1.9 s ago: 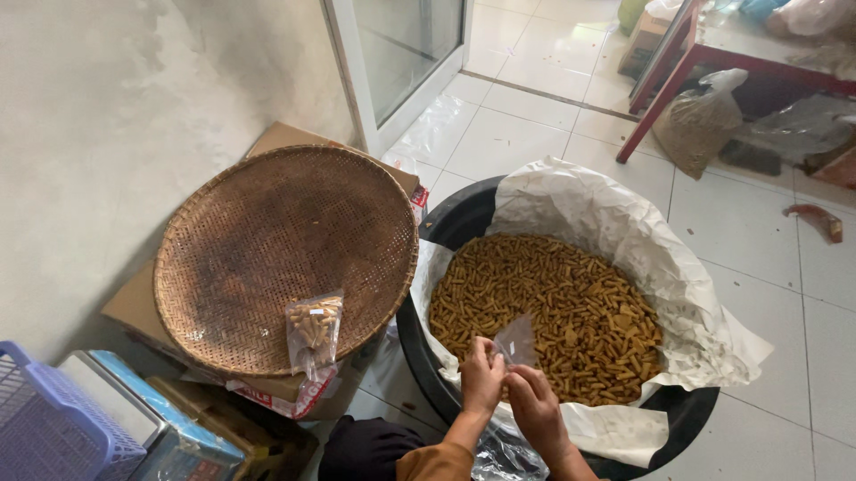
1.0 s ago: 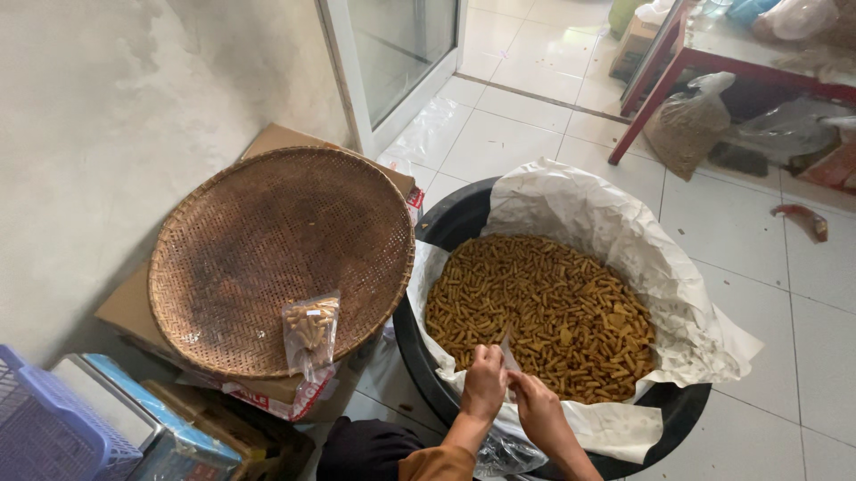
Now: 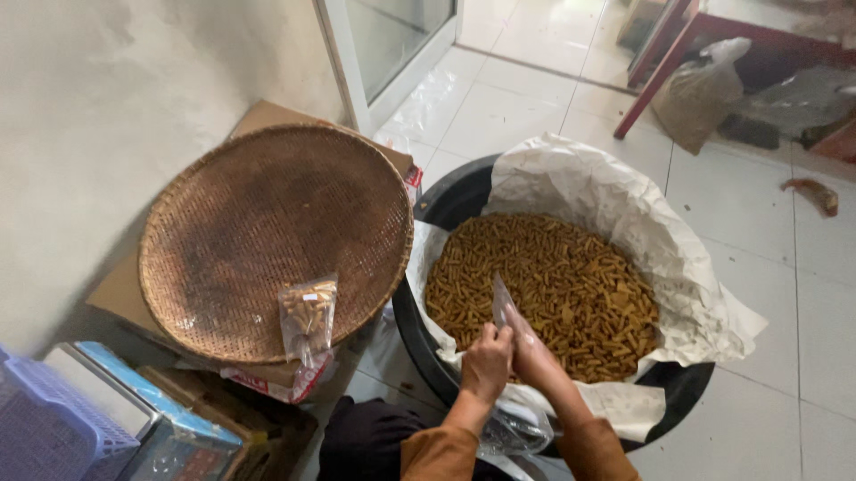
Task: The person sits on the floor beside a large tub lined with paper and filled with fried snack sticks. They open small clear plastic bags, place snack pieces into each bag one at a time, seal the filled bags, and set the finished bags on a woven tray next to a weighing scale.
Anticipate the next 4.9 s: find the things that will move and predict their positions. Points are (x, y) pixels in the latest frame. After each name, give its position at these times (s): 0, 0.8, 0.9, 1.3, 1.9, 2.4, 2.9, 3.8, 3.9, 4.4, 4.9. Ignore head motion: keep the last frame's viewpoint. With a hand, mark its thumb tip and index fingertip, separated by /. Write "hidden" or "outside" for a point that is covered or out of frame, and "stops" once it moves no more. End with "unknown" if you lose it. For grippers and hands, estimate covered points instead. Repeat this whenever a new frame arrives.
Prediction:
small clear plastic bag: (508, 314) (482, 327) (480, 327) (485, 330) (492, 333) (496, 332) (476, 319) (484, 326) (487, 326) (494, 331) (485, 319)
left hand: (507, 343)/(506, 338) (468, 310)/(466, 308) (466, 310)/(464, 307) (472, 311)/(470, 307) (484, 320)/(476, 307) (489, 321)/(485, 322) (464, 305)/(460, 300) (471, 319)/(467, 300) (476, 324)/(472, 301) (483, 331)/(485, 304) (469, 319)/(466, 296)
right hand: (504, 343)/(509, 305) (512, 325)/(527, 314) (497, 336)/(522, 319) (478, 375)/(487, 345) (539, 326)/(539, 319) (499, 328)/(498, 320) (516, 307)/(526, 307) (479, 369)/(481, 344) (488, 354)/(491, 348) (498, 322)/(493, 309) (528, 296)/(522, 292)

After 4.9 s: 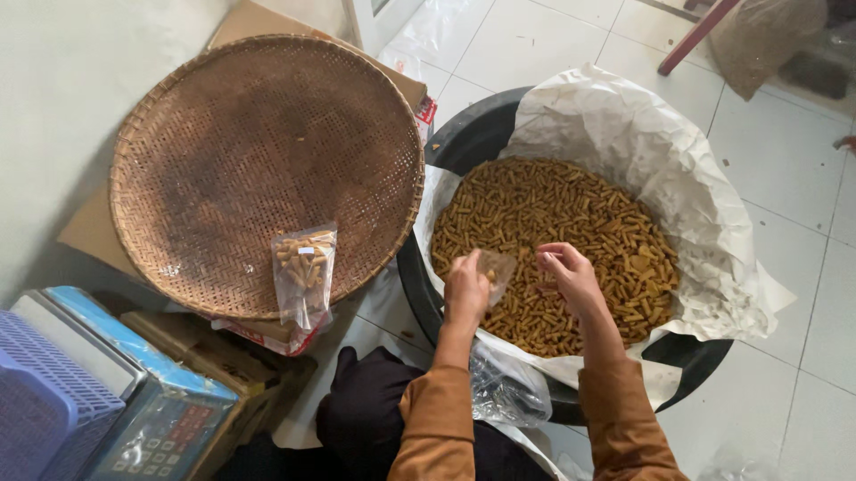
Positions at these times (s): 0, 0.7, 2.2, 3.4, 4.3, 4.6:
small clear plastic bag: (495, 274) (489, 269) (484, 256) (495, 267) (383, 201) (347, 227)
left hand: (478, 273)/(477, 248) (475, 272)/(474, 248) (470, 265)/(463, 238) (479, 271)/(482, 243) (368, 228)/(344, 189) (345, 243)/(321, 214)
right hand: (544, 253)/(538, 247) (471, 322)/(481, 294) (517, 268)/(533, 271) (538, 270)/(535, 256) (528, 307)/(530, 302) (515, 321)/(518, 314)

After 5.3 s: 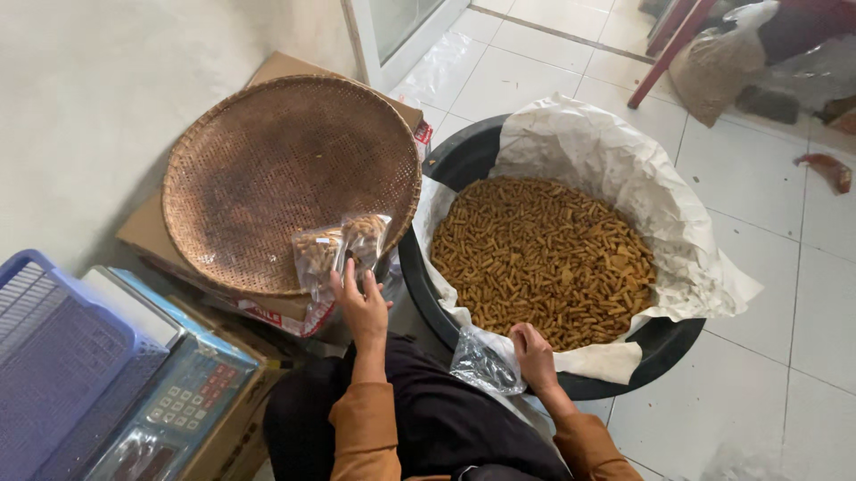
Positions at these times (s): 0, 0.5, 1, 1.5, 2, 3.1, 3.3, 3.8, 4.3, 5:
small clear plastic bag: hidden hidden hidden hidden hidden hidden hidden (494, 326) (502, 230) (487, 266)
pack of empty plastic bags: (487, 363) (487, 363) (499, 360) (504, 365) (504, 371) (506, 368) (503, 360) (487, 364) (489, 382) (489, 382)
left hand: (369, 271)/(351, 256) (417, 270)/(412, 257) (506, 353)/(506, 353) (516, 358)/(513, 359) (514, 372)/(509, 372) (507, 345)/(501, 340) (501, 331)/(497, 330) (477, 299)/(472, 294) (454, 245)/(461, 242) (482, 275)/(483, 270)
right hand: (512, 331)/(514, 326) (515, 320)/(515, 317) (538, 310)/(535, 309) (524, 315)/(522, 313) (524, 317)/(522, 315) (523, 317)/(521, 316) (524, 317)/(522, 316) (523, 319)/(521, 317) (552, 303)/(549, 302) (513, 265)/(508, 261)

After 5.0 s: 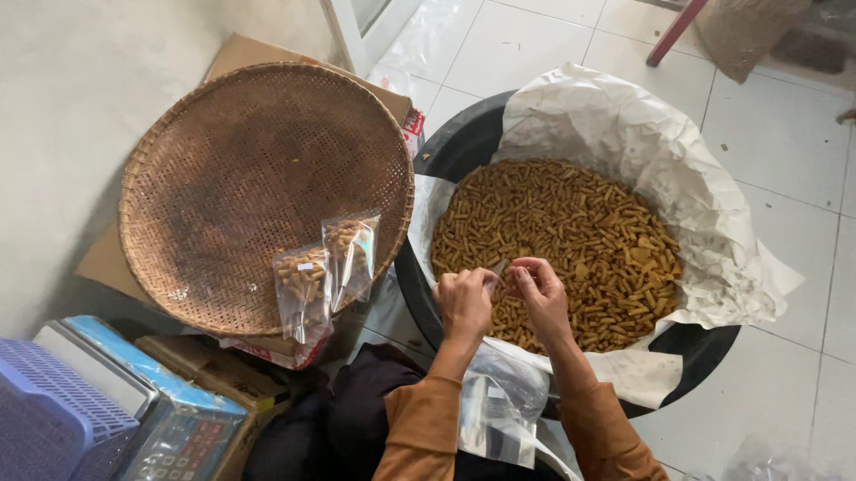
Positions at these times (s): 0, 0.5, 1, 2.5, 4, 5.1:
small clear plastic bag: (494, 273) (497, 268) (489, 288) (478, 254) (490, 278) (485, 273)
left hand: (489, 284)/(489, 277) (509, 282)/(495, 283) (508, 285)/(505, 282) (466, 262)/(473, 239) (473, 265)/(473, 259) (468, 265)/(472, 245)
right hand: (522, 269)/(516, 264) (521, 281)/(520, 275) (532, 281)/(540, 272) (481, 264)/(505, 248) (508, 261)/(501, 253) (492, 328)/(493, 315)

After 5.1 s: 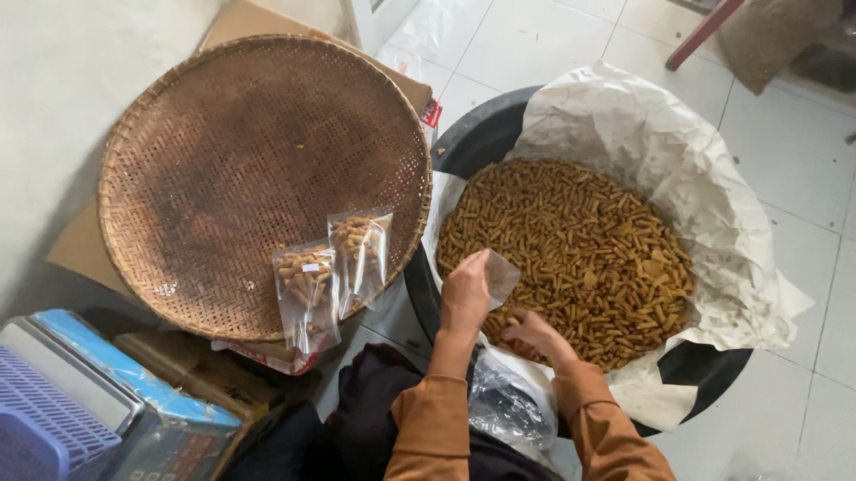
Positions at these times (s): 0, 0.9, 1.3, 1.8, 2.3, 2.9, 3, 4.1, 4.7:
small clear plastic bag: (498, 278) (499, 280) (490, 260) (496, 257) (492, 276) (489, 283) (490, 278) (248, 292) (250, 300)
left hand: (480, 268)/(485, 248) (483, 275)/(487, 254) (473, 263)/(472, 235) (476, 260)/(476, 232) (476, 267)/(481, 248) (474, 274)/(480, 252) (472, 272)/(478, 252) (260, 334)/(233, 320) (510, 407)/(504, 402)
right hand: (495, 331)/(495, 317) (535, 275)/(530, 257) (494, 267)/(510, 249) (460, 312)/(462, 292) (510, 321)/(510, 319) (517, 288)/(510, 280) (545, 273)/(539, 269) (502, 325)/(518, 304) (510, 326)/(516, 305)

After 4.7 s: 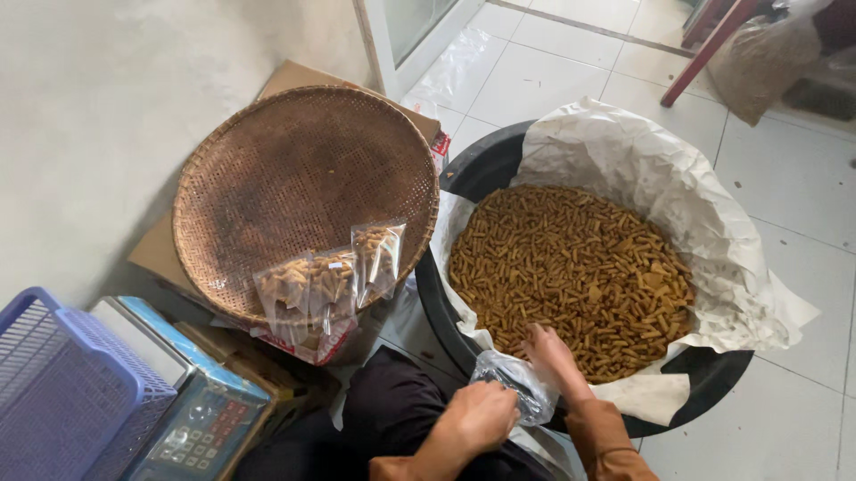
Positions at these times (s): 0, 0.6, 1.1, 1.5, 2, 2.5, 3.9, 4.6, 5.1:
small clear plastic bag: hidden hidden hidden hidden hidden (535, 323) (504, 298) (518, 302) (523, 287)
left hand: (513, 405)/(509, 401) (518, 395)/(528, 370) (532, 369)/(532, 369) (535, 372)/(533, 371) (518, 389)/(521, 388) (504, 283)/(501, 291) (534, 298)/(533, 306) (542, 305)/(536, 298) (523, 291)/(517, 289)
right hand: (519, 340)/(526, 320) (568, 387)/(582, 370) (618, 391)/(621, 391) (619, 392)/(621, 392) (619, 391)/(622, 393) (620, 395)/(622, 396) (528, 319)/(538, 301) (557, 310)/(561, 307) (557, 351)/(565, 336)

